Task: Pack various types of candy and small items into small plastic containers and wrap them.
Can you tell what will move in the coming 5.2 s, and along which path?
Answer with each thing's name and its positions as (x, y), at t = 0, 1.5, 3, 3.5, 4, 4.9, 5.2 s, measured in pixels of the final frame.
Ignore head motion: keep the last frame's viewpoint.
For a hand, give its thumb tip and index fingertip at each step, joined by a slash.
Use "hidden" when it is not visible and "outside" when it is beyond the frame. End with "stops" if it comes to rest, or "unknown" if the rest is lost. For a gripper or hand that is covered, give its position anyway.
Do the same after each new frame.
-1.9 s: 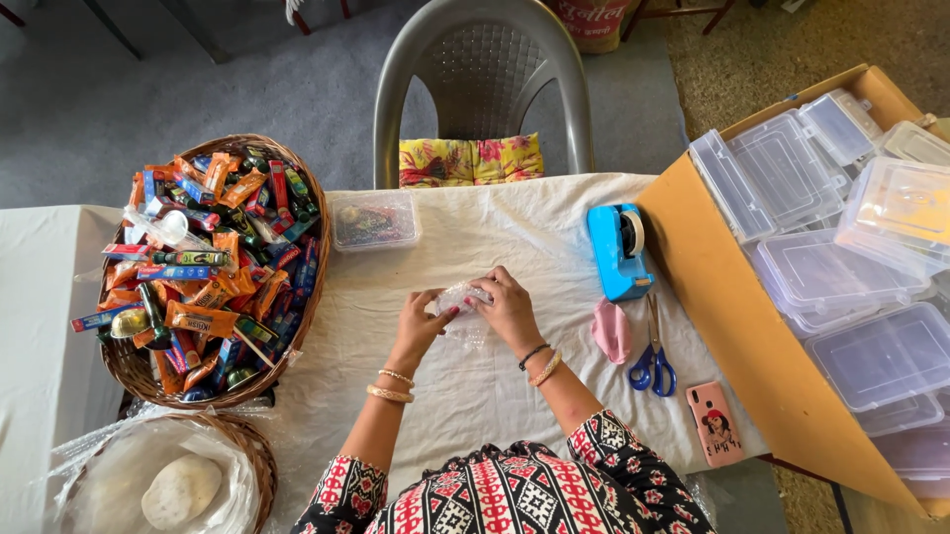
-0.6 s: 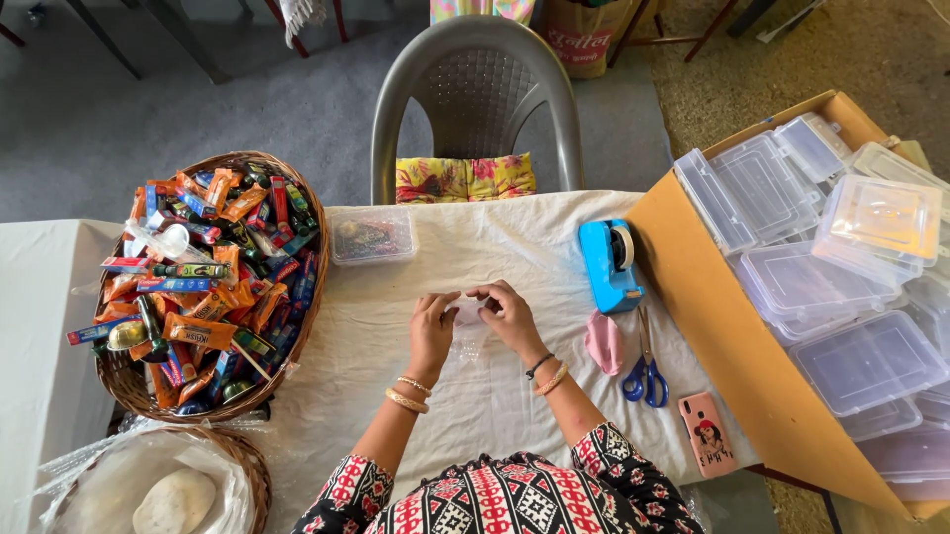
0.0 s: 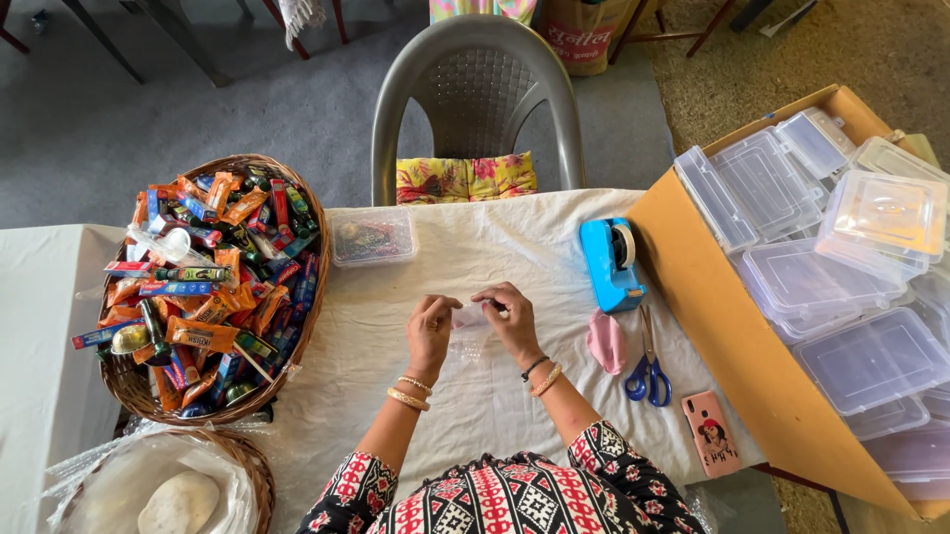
left hand: (448, 311)/(455, 305) (451, 316)/(454, 308) (451, 325)/(461, 312) (451, 334)/(461, 313) (451, 331)/(460, 312) (453, 349)/(457, 323) (444, 352)/(461, 321)
right hand: (484, 305)/(475, 298) (465, 313)/(465, 303) (490, 316)/(482, 309) (485, 330)/(478, 314) (490, 326)/(474, 315) (487, 349)/(472, 323) (487, 346)/(474, 321)

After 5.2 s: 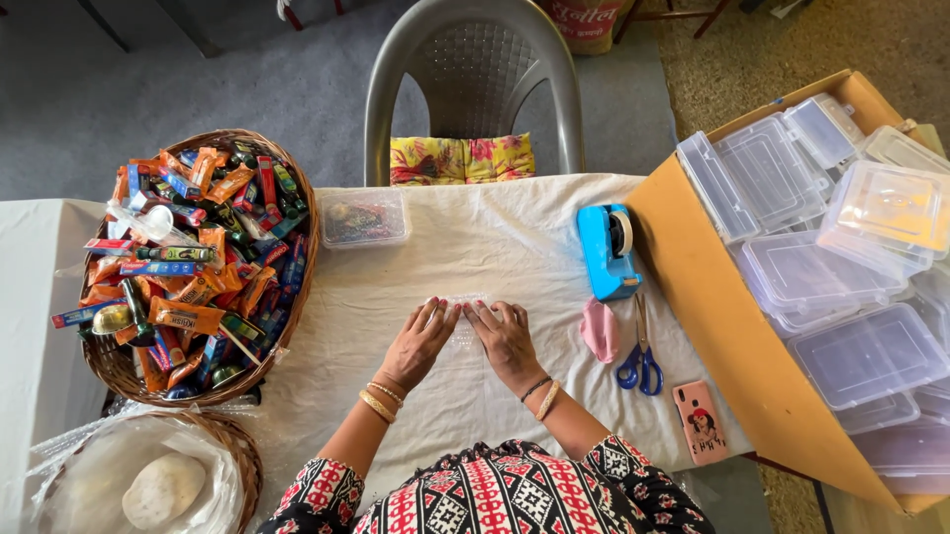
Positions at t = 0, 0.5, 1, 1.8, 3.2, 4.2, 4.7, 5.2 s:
right hand: (480, 330)/(467, 304) (490, 320)/(484, 298) (642, 286)/(650, 273) (489, 318)/(475, 304) (481, 336)/(464, 309) (480, 333)/(467, 310) (535, 307)/(539, 292) (633, 262)/(631, 256)

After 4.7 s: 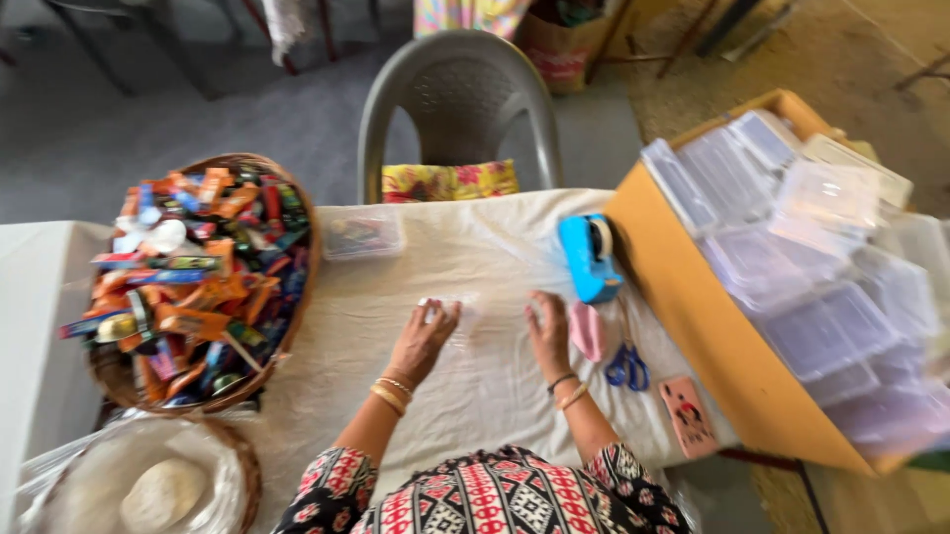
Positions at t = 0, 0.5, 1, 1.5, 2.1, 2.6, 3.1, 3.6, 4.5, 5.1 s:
right hand: (528, 305)/(531, 291) (618, 270)/(616, 264) (614, 267)/(615, 267) (616, 287)/(626, 283) (563, 300)/(566, 299) (460, 303)/(466, 305) (457, 309)/(470, 291) (463, 314)/(473, 295) (617, 272)/(615, 271) (613, 273)/(617, 272)

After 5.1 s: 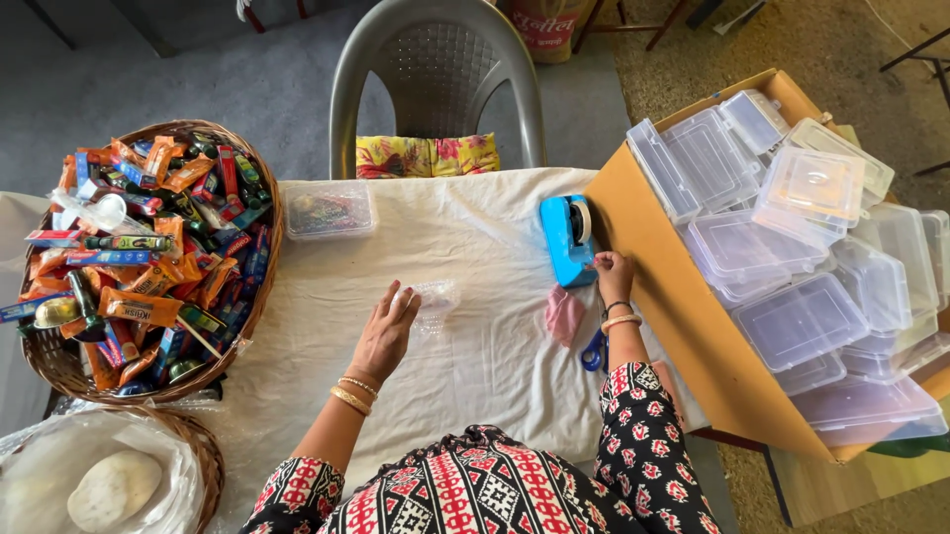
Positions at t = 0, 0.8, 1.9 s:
right hand: (594, 257)/(597, 257) (597, 271)/(613, 269) (425, 295)/(432, 298)

